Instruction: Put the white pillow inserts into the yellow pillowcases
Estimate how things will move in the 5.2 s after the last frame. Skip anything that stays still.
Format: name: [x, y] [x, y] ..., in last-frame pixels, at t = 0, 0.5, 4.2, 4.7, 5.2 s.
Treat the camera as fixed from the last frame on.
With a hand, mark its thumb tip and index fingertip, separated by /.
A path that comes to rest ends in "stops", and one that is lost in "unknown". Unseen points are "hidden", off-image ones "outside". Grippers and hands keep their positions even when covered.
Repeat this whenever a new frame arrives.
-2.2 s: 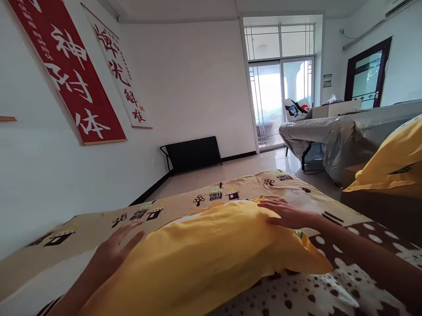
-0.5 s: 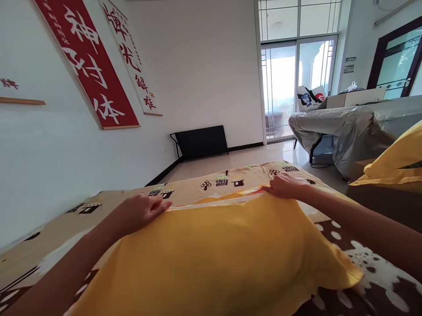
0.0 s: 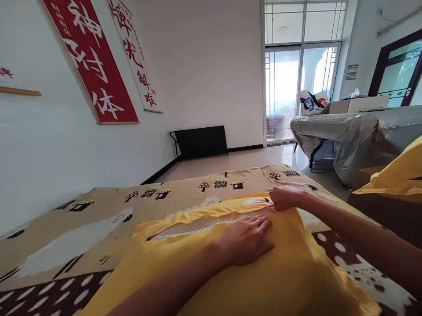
yellow pillowcase: [214, 268] [224, 253] [225, 227] stops
white pillow insert: [194, 226] [203, 226] [208, 241] [207, 242] hidden
left hand: [273, 244]/[271, 224] [288, 239]/[282, 237] [282, 212]/[281, 214] [280, 207]/[281, 204] unknown
right hand: [276, 209]/[278, 207] [270, 206]/[267, 205] [281, 196]/[276, 189] [276, 201]/[271, 190] [285, 196]/[277, 190]

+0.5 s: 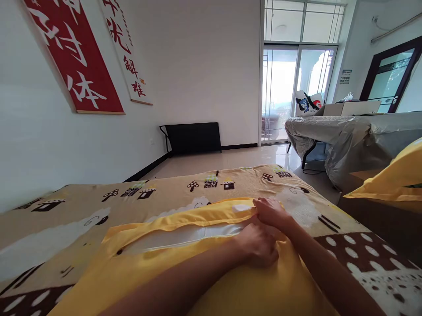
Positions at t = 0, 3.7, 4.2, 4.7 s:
yellow pillowcase: [208, 268] [210, 236] stops
white pillow insert: [185, 236] [189, 254] [188, 256] hidden
left hand: [279, 252]/[273, 248] [274, 219]/[273, 221] [272, 214]/[273, 210] unknown
right hand: [261, 212]/[258, 210] [273, 202]/[269, 194] [268, 207]/[263, 195] [278, 202]/[269, 194]

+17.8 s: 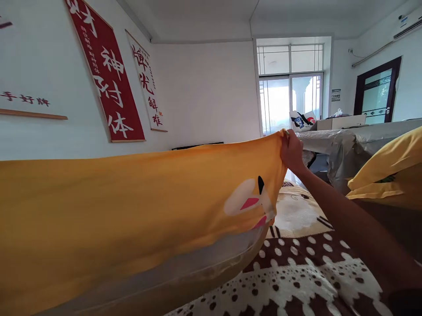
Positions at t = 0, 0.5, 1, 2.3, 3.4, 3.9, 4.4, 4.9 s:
yellow pillowcase: [145, 215] [162, 227] [179, 227] [194, 240] [197, 252] [195, 247] [192, 244] [190, 244]
white pillow insert: [171, 279] [194, 267] [202, 267] [234, 279] [236, 289] [234, 281] [232, 284] [229, 284]
right hand: [284, 136]/[282, 141] [266, 154]/[267, 160] [270, 149]/[270, 159] [280, 153]/[280, 162] [270, 164]/[272, 168] [276, 163]/[284, 171] [268, 159]/[271, 168] [268, 155]/[272, 159]

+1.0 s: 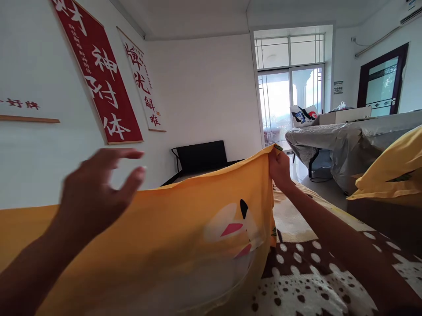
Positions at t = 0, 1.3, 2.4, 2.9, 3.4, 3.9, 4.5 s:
yellow pillowcase: [165, 241] [178, 263] [183, 274] [180, 269] [176, 267] stops
white pillow insert: [191, 290] [226, 312] outside [227, 312] outside stops
left hand: [170, 167]/[168, 155] [220, 200]/[205, 210] [260, 184]/[253, 189] [243, 190]/[229, 199] [232, 183]/[218, 189] [227, 179]/[222, 184] [220, 200]/[207, 203]
right hand: [269, 148]/[270, 159] [280, 152]/[281, 163] [269, 166]/[272, 169] [276, 164]/[285, 173] [267, 160]/[270, 169] [267, 155]/[271, 159] [274, 147]/[279, 156]

